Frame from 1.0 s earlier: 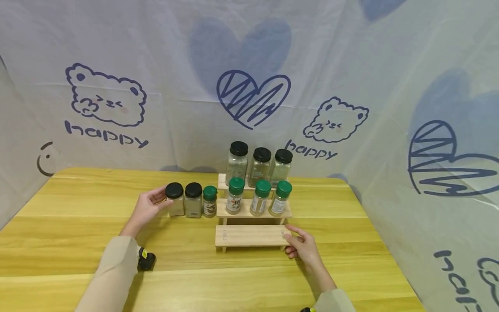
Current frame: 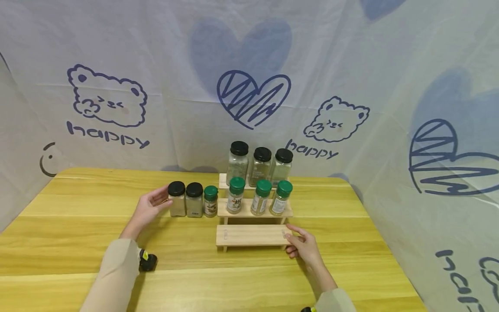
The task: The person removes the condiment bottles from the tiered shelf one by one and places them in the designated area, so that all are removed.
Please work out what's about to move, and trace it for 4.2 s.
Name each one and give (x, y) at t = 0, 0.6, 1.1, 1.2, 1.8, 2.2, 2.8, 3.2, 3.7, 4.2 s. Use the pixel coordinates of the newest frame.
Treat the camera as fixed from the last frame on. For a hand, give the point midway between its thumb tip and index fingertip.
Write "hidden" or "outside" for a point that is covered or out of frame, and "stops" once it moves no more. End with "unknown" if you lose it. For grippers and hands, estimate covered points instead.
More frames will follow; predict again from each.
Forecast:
left hand: (174, 191) (172, 195) (171, 197) (172, 197) (186, 197) (198, 197) (214, 197) (223, 195) (232, 190) (237, 187)

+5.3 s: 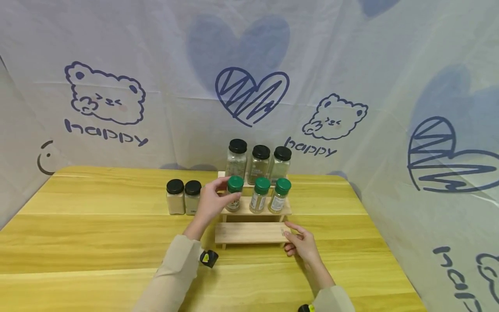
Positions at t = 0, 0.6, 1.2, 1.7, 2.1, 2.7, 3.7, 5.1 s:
green-capped spice bottle with picture label: (234, 194) (226, 194) (212, 193) (206, 194) (204, 198) (205, 205) (206, 210) (208, 210)
left hand: (237, 184) (230, 183) (216, 181) (209, 183) (206, 188) (208, 196) (209, 201) (208, 202)

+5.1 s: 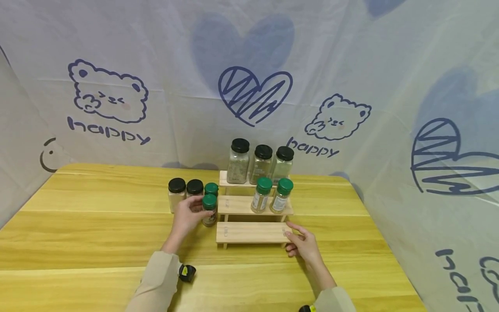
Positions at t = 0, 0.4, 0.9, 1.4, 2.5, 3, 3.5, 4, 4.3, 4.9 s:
left hand: (210, 202) (208, 202) (205, 206) (206, 206) (225, 205) (234, 203) (243, 201) (248, 193) (252, 188) (261, 186)

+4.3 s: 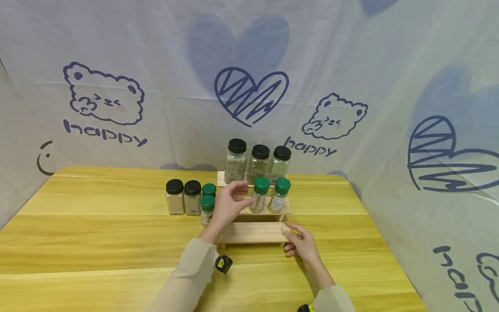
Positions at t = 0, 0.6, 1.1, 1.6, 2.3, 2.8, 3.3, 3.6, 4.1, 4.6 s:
green-capped spice bottle with white label: (259, 195) (259, 195) (259, 195) (258, 196) (249, 198) (240, 202) (232, 207) (225, 210) (214, 212) (203, 211)
left hand: (250, 189) (259, 186) (260, 186) (259, 187) (249, 188) (242, 192) (233, 196) (226, 198) (214, 201) (204, 202)

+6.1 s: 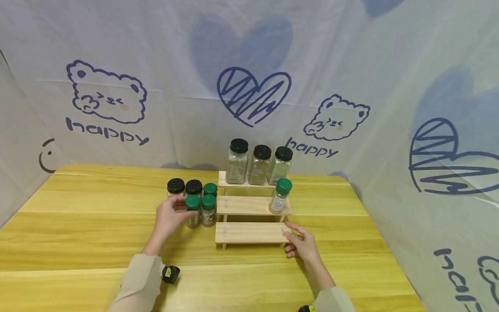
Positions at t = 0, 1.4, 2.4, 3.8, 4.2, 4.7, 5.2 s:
left hand: (194, 203) (186, 203) (198, 205) (235, 207) (246, 207) (257, 201) (267, 192)

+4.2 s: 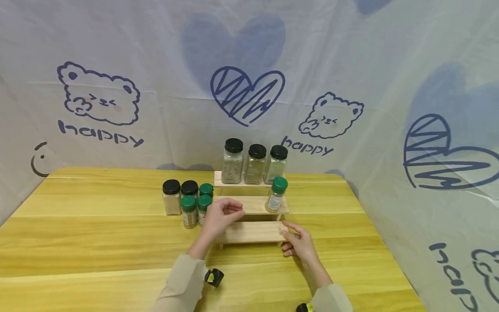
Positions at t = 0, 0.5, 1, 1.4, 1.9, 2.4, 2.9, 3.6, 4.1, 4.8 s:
green-capped spice bottle with white label: (276, 195) (276, 195) (276, 195) (276, 195) (276, 195) (276, 195) (277, 195) (275, 196) (269, 199) (260, 201)
left hand: (242, 206) (253, 200) (263, 192) (269, 187) (275, 185) (277, 184) (277, 186) (276, 187) (270, 188) (261, 189)

